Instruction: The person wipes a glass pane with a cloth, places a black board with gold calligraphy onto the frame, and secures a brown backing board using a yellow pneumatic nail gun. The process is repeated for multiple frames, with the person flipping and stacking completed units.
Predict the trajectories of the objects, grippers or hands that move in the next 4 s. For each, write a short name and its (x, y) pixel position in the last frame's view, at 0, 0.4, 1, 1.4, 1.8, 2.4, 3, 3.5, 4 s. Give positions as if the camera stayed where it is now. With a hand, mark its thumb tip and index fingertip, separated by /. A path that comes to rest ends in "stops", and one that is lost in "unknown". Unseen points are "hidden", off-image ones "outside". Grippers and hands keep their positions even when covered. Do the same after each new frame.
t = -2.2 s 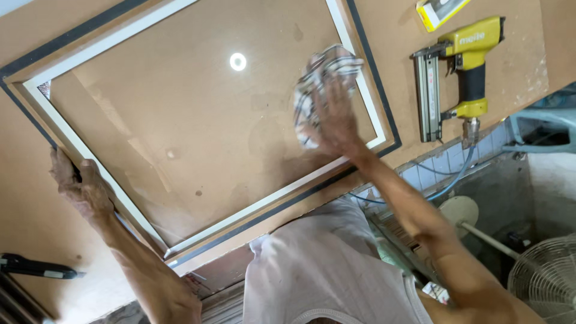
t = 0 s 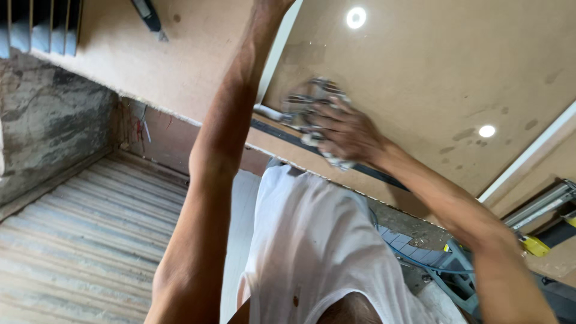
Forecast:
plaid cloth: (318, 120) (476, 134) (366, 116) outside outside (453, 140) hidden hidden hidden
right hand: (318, 146)/(311, 127) (392, 124)/(424, 106) (323, 121)/(342, 102) (470, 118)/(515, 98) (435, 5)/outside (410, 116)/(411, 94) (486, 171)/(498, 174) (457, 183)/(484, 181) outside

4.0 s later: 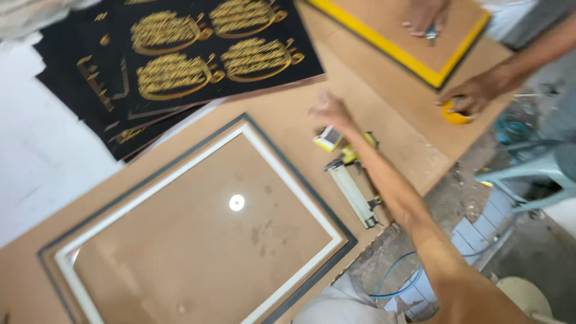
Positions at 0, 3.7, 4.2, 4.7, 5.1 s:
black board with gold calligraphy: (214, 45) hidden hidden (158, 84) (163, 83)
right hand: (305, 113)/(315, 97) (153, 74)/(156, 77) (111, 50)/(115, 40) (120, 31)/(121, 38) (116, 43)/(122, 36)

